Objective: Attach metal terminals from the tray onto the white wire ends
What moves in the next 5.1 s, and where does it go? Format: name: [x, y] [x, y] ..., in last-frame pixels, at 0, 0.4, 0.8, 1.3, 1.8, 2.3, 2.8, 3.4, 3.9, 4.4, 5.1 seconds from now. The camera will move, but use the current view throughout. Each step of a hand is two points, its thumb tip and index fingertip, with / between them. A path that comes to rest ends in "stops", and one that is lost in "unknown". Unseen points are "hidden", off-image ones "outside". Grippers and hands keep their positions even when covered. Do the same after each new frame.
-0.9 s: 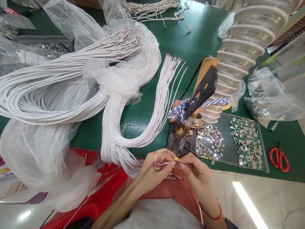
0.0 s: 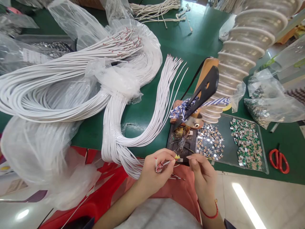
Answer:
bundle of white wires: [159, 167] [158, 166] [158, 166] [158, 165] [157, 166] [158, 166] [157, 163] [157, 161] [157, 161] [158, 163] [160, 173]
small metal terminal: [180, 160] [179, 157] [178, 157] [179, 158] [178, 157] [178, 158] [177, 158] [176, 156] [177, 156] [178, 156] [180, 169]
left hand: [172, 160]/[175, 166] [171, 156]/[175, 162] [172, 156]/[175, 163] [171, 157]/[174, 163] [171, 156]/[175, 163] [171, 157]/[174, 163] [170, 157]/[173, 165] [170, 155]/[174, 163] [171, 153]/[174, 161] [171, 157]/[173, 165] [179, 169]/[179, 182]
right hand: [192, 159]/[186, 161] [183, 157]/[182, 163] [182, 157]/[182, 162] [182, 160]/[182, 165] [181, 160]/[181, 165] [181, 163]/[181, 167] [181, 159]/[181, 165] [181, 157]/[181, 164] [180, 157]/[180, 163] [188, 160]/[187, 166] [184, 167]/[182, 169]

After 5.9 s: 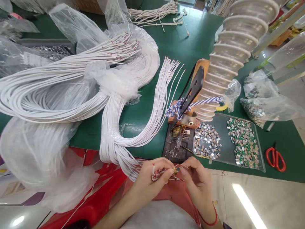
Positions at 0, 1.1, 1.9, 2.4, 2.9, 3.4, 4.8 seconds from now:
bundle of white wires: [156, 175] [157, 172] [157, 171] [156, 166] [156, 160] stops
small metal terminal: [178, 169] [179, 165] [179, 164] [176, 160] [175, 153] [174, 154] [174, 156]
left hand: [172, 169]/[174, 180] [172, 165]/[174, 175] [172, 165]/[173, 176] [169, 159]/[169, 168] [168, 152]/[170, 161] stops
right hand: [181, 167]/[180, 171] [184, 168]/[182, 167] [182, 166]/[181, 167] [180, 163]/[180, 167] [179, 156]/[177, 161] [178, 157]/[177, 162] [178, 159]/[177, 163]

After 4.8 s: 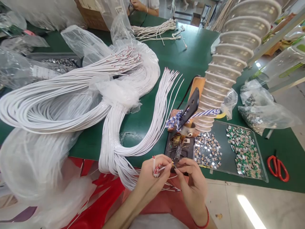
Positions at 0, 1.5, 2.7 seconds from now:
bundle of white wires: [156, 172] [153, 178] [153, 189]
small metal terminal: [174, 166] [173, 171] [172, 185]
left hand: [169, 164]/[171, 174] [167, 168]/[169, 180] [173, 184]/[169, 190]
right hand: [179, 169]/[178, 174] [177, 176]/[176, 182] [178, 184]/[173, 178]

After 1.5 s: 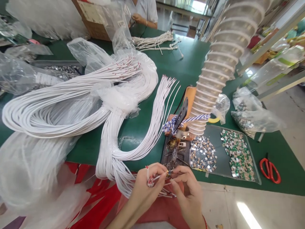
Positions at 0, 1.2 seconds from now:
bundle of white wires: [150, 182] [150, 193]
small metal terminal: [170, 174] [169, 188]
left hand: [164, 171]/[165, 183] [169, 186]/[166, 194]
right hand: [173, 179]/[173, 186] [174, 187]/[170, 181]

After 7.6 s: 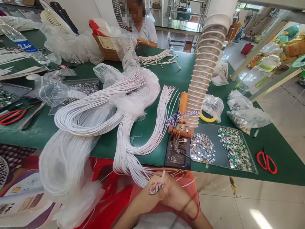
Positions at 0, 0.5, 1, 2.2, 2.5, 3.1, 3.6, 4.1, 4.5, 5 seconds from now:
bundle of white wires: [154, 188] [166, 192] [155, 187] [166, 185] [167, 176] [161, 168] [158, 164] stops
small metal terminal: hidden hidden hidden hidden hidden hidden hidden [196, 142] [179, 162] [174, 162]
left hand: [169, 187]/[164, 197] [181, 192]/[176, 205] [168, 185]/[176, 195] [179, 182]/[177, 194] [179, 175]/[178, 182] [175, 167]/[175, 173] [173, 165]/[175, 168] [174, 168]/[175, 172] [174, 166]/[176, 170] [171, 162]/[172, 168]
right hand: [157, 196]/[151, 184] [172, 190]/[172, 190] [188, 177]/[183, 184] [179, 179]/[181, 184] [177, 173]/[180, 182] [190, 164]/[191, 174] [195, 138]/[196, 141] [199, 142]/[198, 145] [182, 163]/[177, 164] [177, 162]/[173, 165]

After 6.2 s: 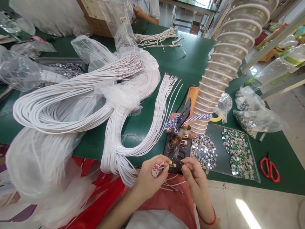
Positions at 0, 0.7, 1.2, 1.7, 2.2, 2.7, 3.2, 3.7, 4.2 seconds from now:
right hand: [184, 164]/[180, 165] [175, 166]/[178, 172] [188, 166]/[187, 172] [176, 170]/[178, 177] [176, 168]/[177, 174] stops

